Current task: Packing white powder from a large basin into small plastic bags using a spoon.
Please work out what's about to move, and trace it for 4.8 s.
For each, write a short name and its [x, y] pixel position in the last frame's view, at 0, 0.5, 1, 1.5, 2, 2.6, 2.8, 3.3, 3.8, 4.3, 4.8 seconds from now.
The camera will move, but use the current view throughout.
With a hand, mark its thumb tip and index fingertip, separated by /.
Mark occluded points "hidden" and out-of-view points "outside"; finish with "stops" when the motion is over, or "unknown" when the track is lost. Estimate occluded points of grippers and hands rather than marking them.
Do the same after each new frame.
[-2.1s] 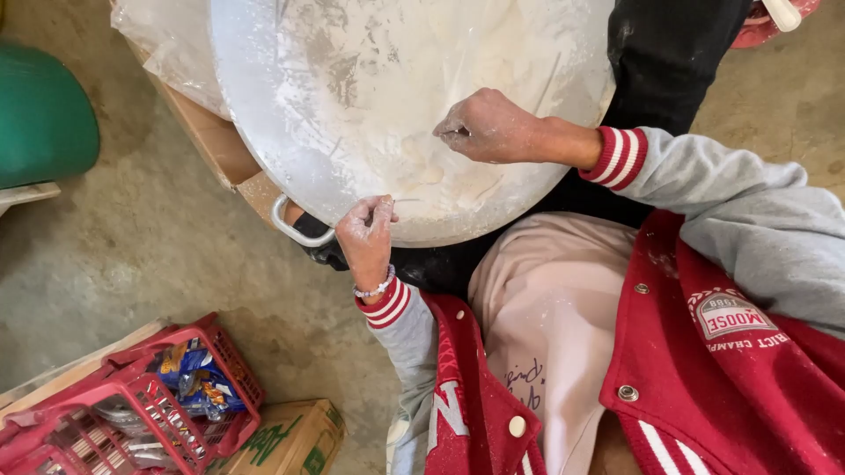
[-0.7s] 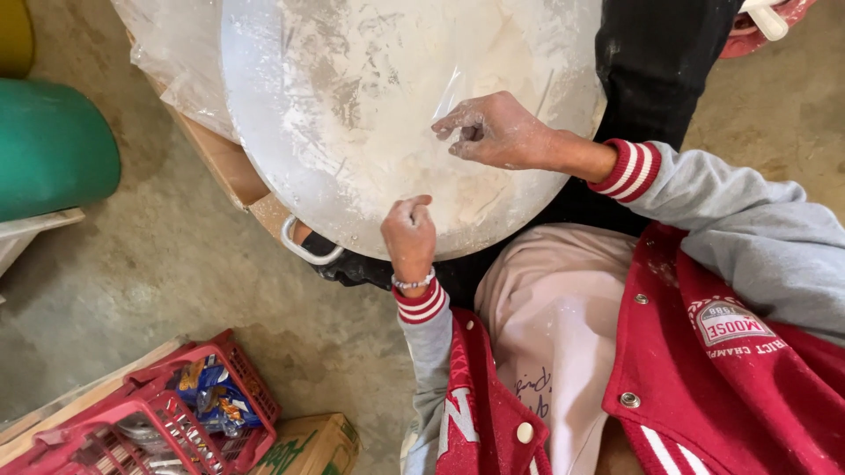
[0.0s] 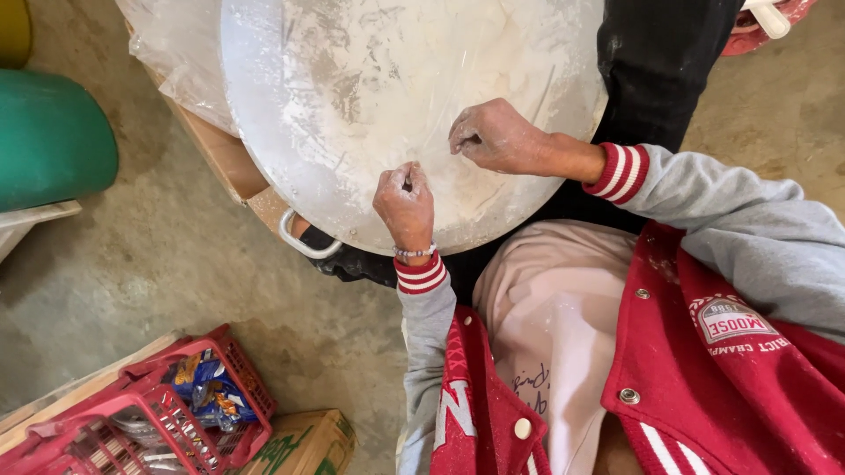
small white plastic spoon: [408, 158] [399, 161] [424, 166] [435, 161] [418, 185] [414, 162] [389, 183] [428, 187] [419, 162] [412, 186] [413, 193]
small clear plastic bag: [446, 112] [435, 99] [444, 103] [444, 106] [434, 102] [437, 97] [438, 99] [444, 96] [442, 95] [449, 93] [449, 94]
left hand: [415, 165]/[412, 166] [387, 197]/[387, 180] [424, 183]/[427, 177] [425, 174]/[425, 169] [403, 192]/[409, 196] [407, 187]/[400, 179] [370, 200]/[372, 202] [418, 190]/[418, 189] [408, 184]/[402, 175] [408, 194]/[414, 208] [396, 198]/[401, 200]
right hand: [463, 146]/[451, 147] [443, 127]/[429, 121] [448, 135]/[440, 132] [447, 140]/[443, 140] [446, 141]/[427, 128] [445, 147]/[425, 132] [451, 140]/[432, 124] [457, 138]/[437, 121] [454, 143]/[431, 129] [463, 136]/[439, 121] [462, 137]/[439, 122]

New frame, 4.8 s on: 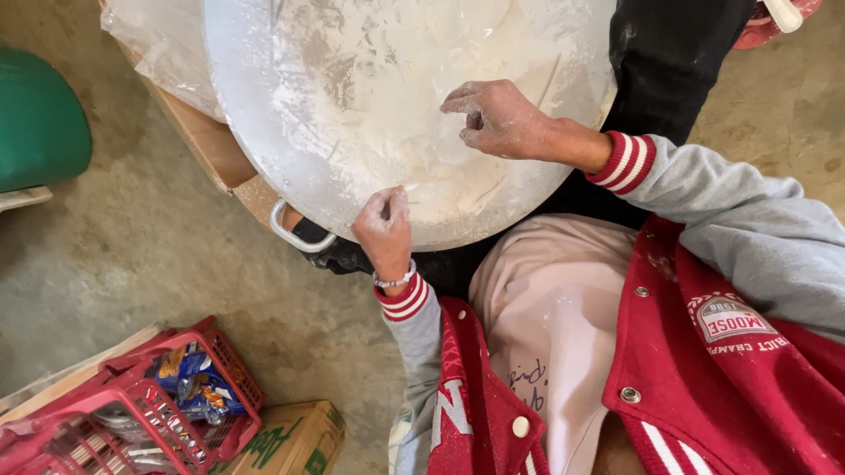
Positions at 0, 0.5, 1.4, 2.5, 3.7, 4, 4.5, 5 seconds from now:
small white plastic spoon: [415, 186] [413, 166] [409, 184] [419, 166] [431, 156] [403, 179] [425, 181] [442, 151]
small clear plastic bag: [454, 82] [454, 84] [456, 86] [484, 16] [461, 88] [463, 85] stops
left hand: [397, 191]/[402, 193] [400, 183]/[399, 180] [382, 193]/[386, 194] [419, 179]/[420, 172] [418, 182]/[413, 175] [385, 189]/[387, 187] [412, 184]/[415, 187] [434, 171]/[431, 164]
right hand: [467, 128]/[443, 112] [468, 130]/[443, 113] [469, 132]/[443, 114] [487, 54]/[466, 28] [467, 147]/[443, 131] [472, 139]/[449, 123] [481, 136]/[455, 117] [475, 141]/[450, 122]

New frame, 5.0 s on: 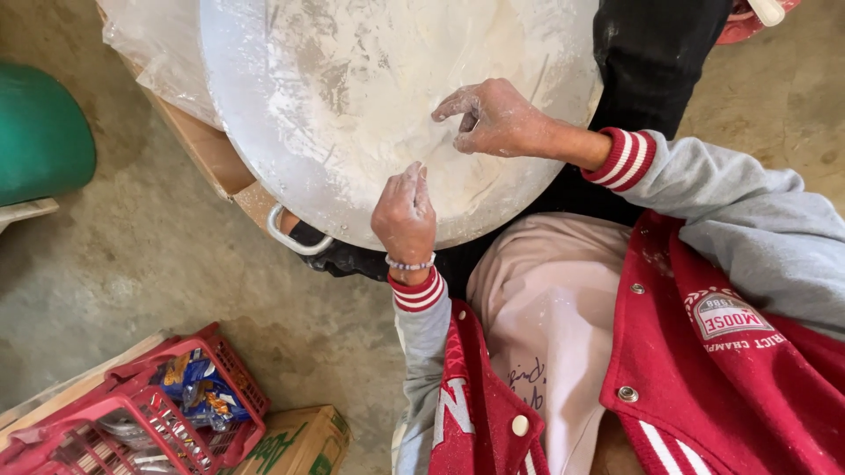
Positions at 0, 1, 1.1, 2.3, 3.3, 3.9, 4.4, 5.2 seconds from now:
small white plastic spoon: [429, 150] [418, 185] [416, 184] [413, 169] [398, 174] [382, 173] [424, 166] [435, 154]
small clear plastic bag: [452, 82] [458, 77] [459, 76] [472, 13] [441, 114] [455, 82] [462, 75] [453, 86]
left hand: [422, 171]/[418, 164] [401, 188]/[408, 190] [391, 189]/[399, 196] [410, 184]/[411, 180] [375, 193]/[376, 187] [362, 188]/[365, 185] [422, 173]/[425, 179] [423, 177]/[417, 167]
right hand: [462, 140]/[436, 122] [472, 134]/[449, 121] [472, 135]/[449, 124] [511, 29]/[502, 29] [445, 158]/[421, 148] [457, 136]/[437, 123] [467, 131]/[444, 121] [456, 141]/[434, 128]

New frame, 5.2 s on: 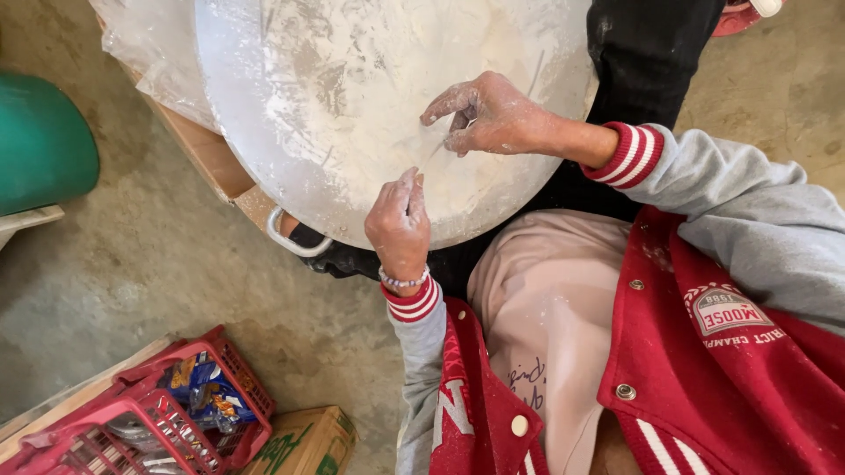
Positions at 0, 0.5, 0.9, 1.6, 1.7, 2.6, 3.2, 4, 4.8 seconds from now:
small white plastic spoon: [430, 156] [400, 160] [372, 171] [428, 176] [424, 176] [407, 152] [370, 158] [425, 186] [398, 175]
small clear plastic bag: [446, 87] [454, 99] [447, 68] [457, 87] [457, 92] [441, 96] [448, 44] [452, 103] [446, 88]
left hand: [419, 179]/[413, 170] [383, 185]/[381, 181] [354, 199]/[357, 194] [429, 179]/[429, 180] [428, 182]/[426, 183] [405, 171]/[398, 167] [350, 197]/[355, 191] [418, 191]/[419, 192] [379, 191]/[384, 187]
right hand: [451, 142]/[429, 130] [477, 145]/[457, 153] [466, 67]/[446, 48] [481, 101]/[452, 85] [478, 113]/[449, 100] [460, 138]/[432, 126] [475, 39]/[458, 28] [468, 158]/[434, 145] [462, 143]/[460, 152]

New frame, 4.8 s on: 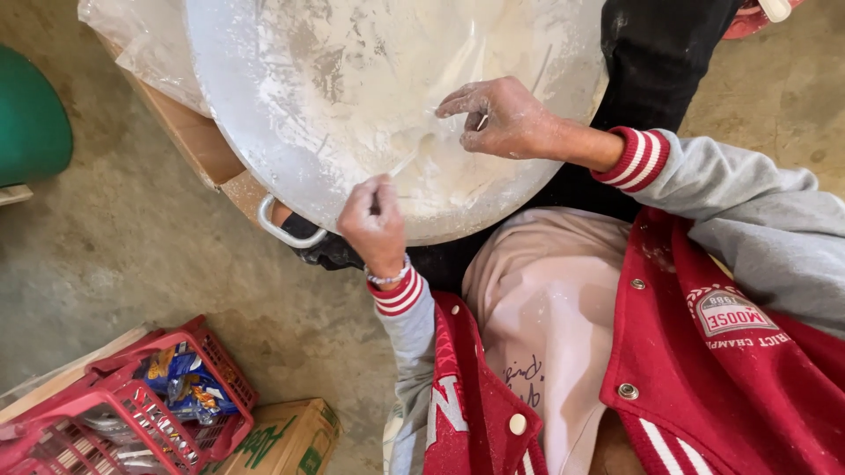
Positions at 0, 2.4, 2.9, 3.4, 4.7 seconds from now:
small white plastic spoon: [403, 165] [392, 129] [397, 136] [396, 138] [399, 145]
small clear plastic bag: [456, 77] hidden hidden [428, 20] [459, 38]
left hand: [382, 181]/[387, 177] [367, 158]/[368, 160] [373, 157]/[373, 156] [399, 150]/[394, 145] [383, 167]/[381, 165]

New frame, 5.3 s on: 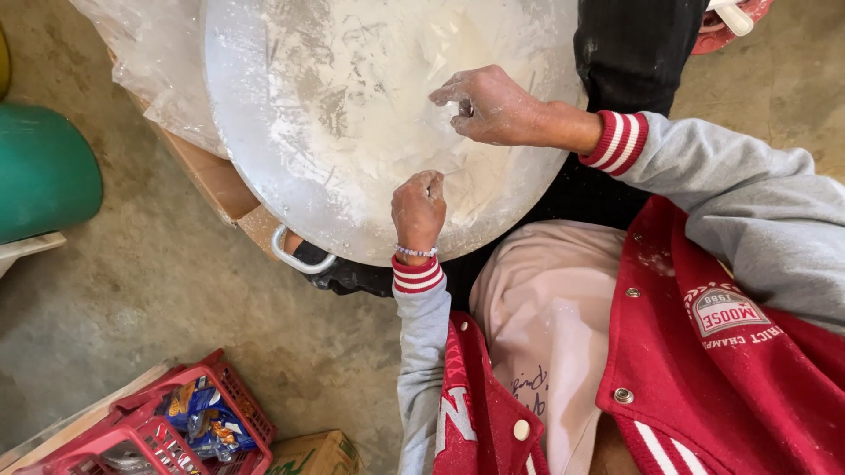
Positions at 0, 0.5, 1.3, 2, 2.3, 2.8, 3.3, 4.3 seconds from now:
small white plastic spoon: [440, 169] [410, 177] [394, 166] [395, 174] [405, 142] [388, 139] [372, 177] [389, 172]
left hand: [438, 177]/[437, 175] [386, 189]/[391, 188] [390, 181]/[389, 175] [368, 191]/[379, 194] [399, 159]/[394, 154] [378, 167]/[375, 164] [368, 188]/[372, 187] [361, 188]/[372, 195]
right hand: [462, 115]/[433, 100] [456, 121]/[424, 104] [454, 120]/[423, 107] [445, 126]/[425, 113] [444, 118]/[430, 115] [434, 109]/[413, 108] [447, 114]/[426, 111] [446, 123]/[419, 112]

